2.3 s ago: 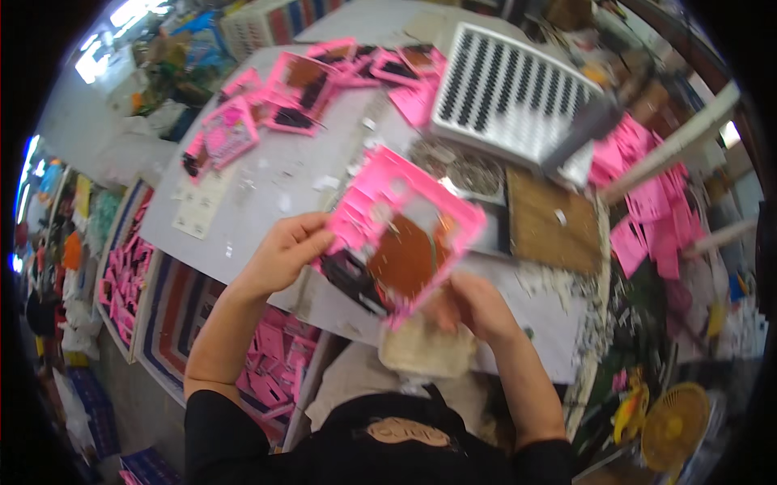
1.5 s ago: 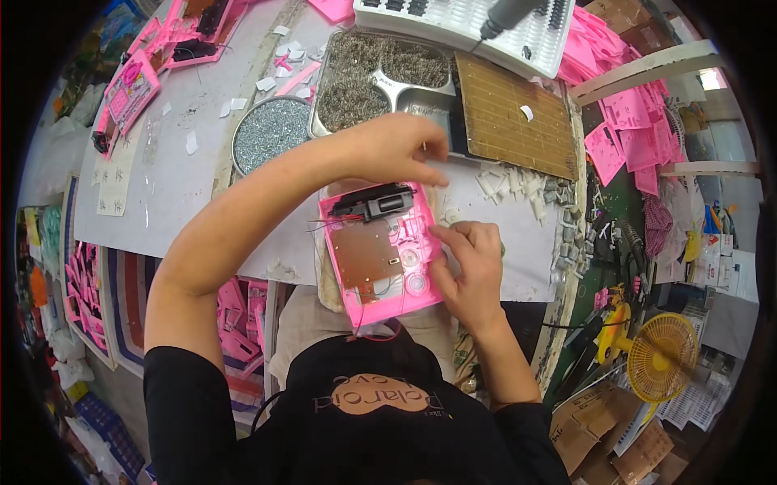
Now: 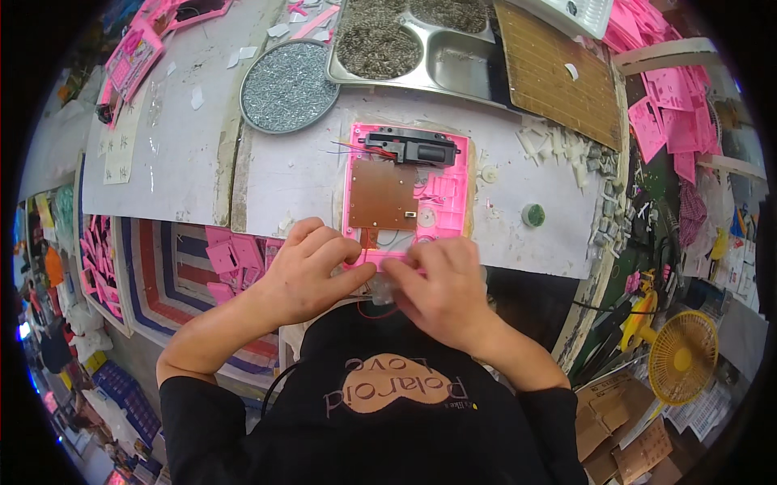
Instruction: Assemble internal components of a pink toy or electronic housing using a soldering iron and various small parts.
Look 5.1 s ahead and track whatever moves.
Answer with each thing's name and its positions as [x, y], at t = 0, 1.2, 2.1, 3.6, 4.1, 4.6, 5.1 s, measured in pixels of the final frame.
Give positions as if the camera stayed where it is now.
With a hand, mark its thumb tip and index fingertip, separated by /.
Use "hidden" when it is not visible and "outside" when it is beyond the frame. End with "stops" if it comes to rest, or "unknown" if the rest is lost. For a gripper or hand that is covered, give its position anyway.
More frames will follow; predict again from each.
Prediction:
pink toy housing with circuit board: [407, 194] [405, 196] [408, 197] [409, 194] [404, 202] [400, 210] [403, 202]
left hand: [349, 278]/[369, 269] [416, 269]/[426, 258] [400, 284]/[427, 269] [355, 282]/[356, 266] unknown
right hand: [404, 283]/[398, 271] [444, 274]/[444, 253] [457, 288]/[445, 264] [374, 281]/[370, 258] outside [643, 21]/[644, 15] [432, 256]/[430, 242]

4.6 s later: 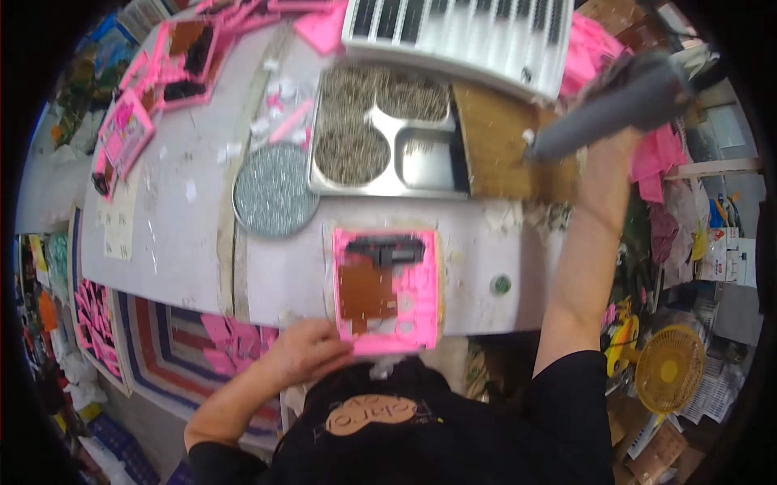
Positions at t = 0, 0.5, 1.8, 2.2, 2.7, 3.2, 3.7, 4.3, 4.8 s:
white plastic latch: hidden hidden hidden hidden [481, 234] [513, 229] [471, 198] [470, 168] [428, 338]
small metal spring: hidden hidden hidden hidden hidden hidden [432, 192] [418, 274] [405, 339]
left hand: [346, 358]/[347, 349] [347, 355]/[346, 345] [346, 356]/[346, 347] [341, 360]/[341, 350] [418, 153]/[411, 148] [426, 176]/[428, 168] [430, 178]/[419, 192] [402, 176]/[379, 202] [393, 340]/[410, 329]
right hand: [603, 70]/[604, 62] [415, 334]/[412, 324] [412, 338]/[408, 327] [459, 292]/[461, 273] [492, 246]/[489, 229] [491, 230]/[488, 226] [448, 196]/[445, 189] [461, 164]/[461, 143] [424, 345]/[425, 326]

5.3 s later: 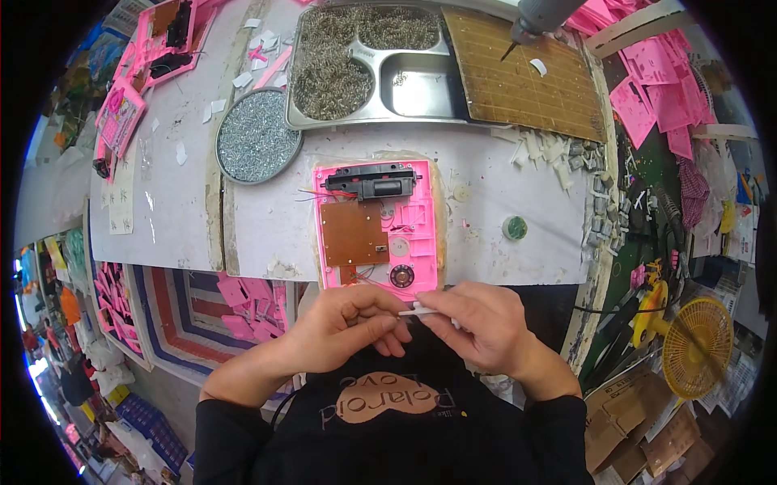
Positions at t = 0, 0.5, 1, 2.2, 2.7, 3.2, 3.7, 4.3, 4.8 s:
white plastic latch: [422, 310] [424, 315] [488, 309] [447, 248] [414, 248] [401, 245] [414, 248] stops
small metal spring: [404, 313] [429, 319] [455, 325] [416, 248] [391, 248] hidden hidden hidden hidden
small silver motor: hidden hidden hidden hidden hidden hidden hidden [528, 246] [553, 234]
left hand: [388, 318]/[406, 309] [405, 313]/[423, 308] [409, 230]/[399, 224] [372, 238]/[371, 231] [377, 237]/[377, 232] [371, 235]/[370, 234] [372, 242]/[374, 234] [511, 248]/[518, 237] [547, 78]/[544, 77]
right hand: [426, 320]/[423, 290] [429, 328]/[419, 296] [482, 329]/[460, 282] [457, 263]/[461, 241] [430, 261]/[426, 240] [418, 264]/[413, 242] [576, 169]/[574, 158] [517, 257]/[523, 229] [565, 240]/[552, 220]

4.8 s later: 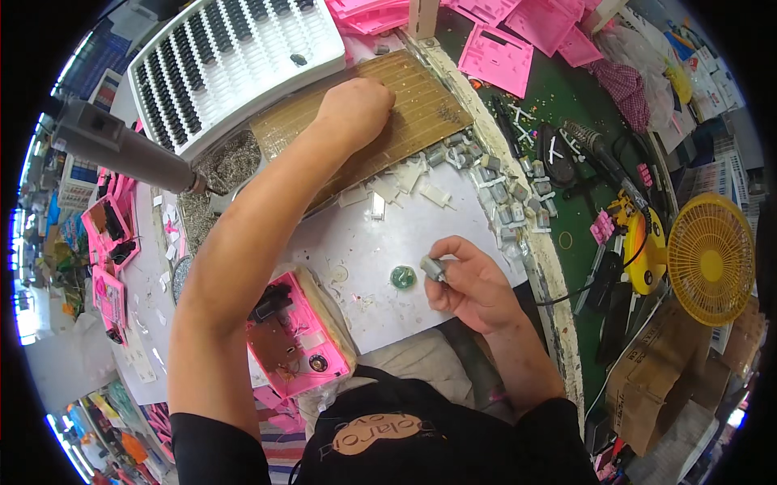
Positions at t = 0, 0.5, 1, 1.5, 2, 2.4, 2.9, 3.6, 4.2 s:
small silver motor: [433, 268] [433, 273] [406, 272] [346, 348] [326, 353] [324, 369] [319, 373] [346, 335] [315, 311]
left hand: [379, 106]/[381, 104] [394, 108]/[393, 104] [292, 349]/[294, 341] [325, 371]/[318, 351] [322, 373]/[310, 351] [319, 377]/[301, 373] [316, 377]/[304, 375] [320, 333]/[310, 323] [304, 369]/[296, 356]
right hand: [448, 268]/[429, 253] [437, 286]/[432, 260] [423, 274]/[404, 262] [351, 363]/[337, 326] [330, 370]/[315, 333] [328, 384]/[311, 341] [341, 382]/[317, 375] [360, 340]/[341, 330] [326, 316]/[314, 302]

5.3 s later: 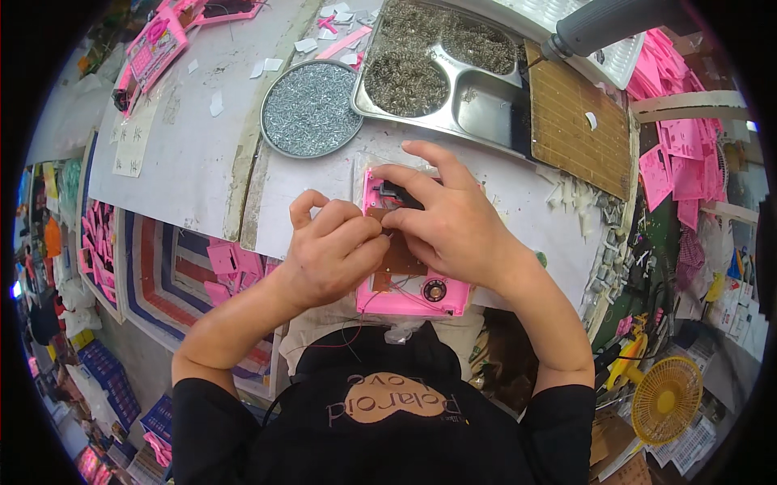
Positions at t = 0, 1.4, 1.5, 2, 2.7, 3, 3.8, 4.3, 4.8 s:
left hand: [373, 254]/[377, 245] [368, 228]/[371, 221] [370, 227]/[372, 222] [399, 255]/[395, 257] [375, 210]/[373, 198] [379, 217]/[381, 206] [364, 243]/[370, 232] [416, 239]/[424, 228] [434, 268]/[449, 238]
right hand: [408, 229]/[399, 220] [417, 248]/[425, 231] [425, 226]/[431, 213] [421, 231]/[418, 221] [422, 236]/[426, 225] [425, 235]/[429, 224] [431, 235]/[431, 219] [446, 236]/[449, 222] [455, 239]/[464, 228]

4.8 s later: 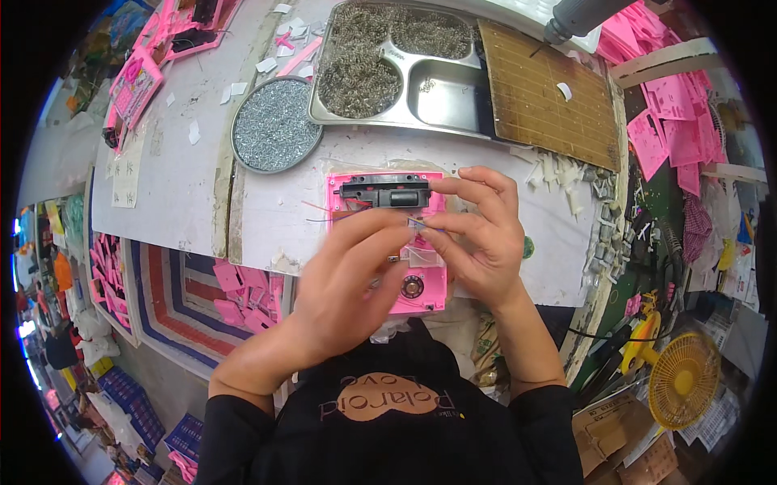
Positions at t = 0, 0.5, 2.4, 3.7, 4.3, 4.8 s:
left hand: [401, 264]/[406, 232] [410, 234]/[415, 226] [409, 241]/[407, 237] [410, 240]/[409, 235] [408, 241]/[410, 233] [411, 233]/[418, 222]
right hand: [427, 233]/[431, 220] [436, 241]/[440, 232] [479, 305]/[493, 283] [490, 300]/[509, 279] stops

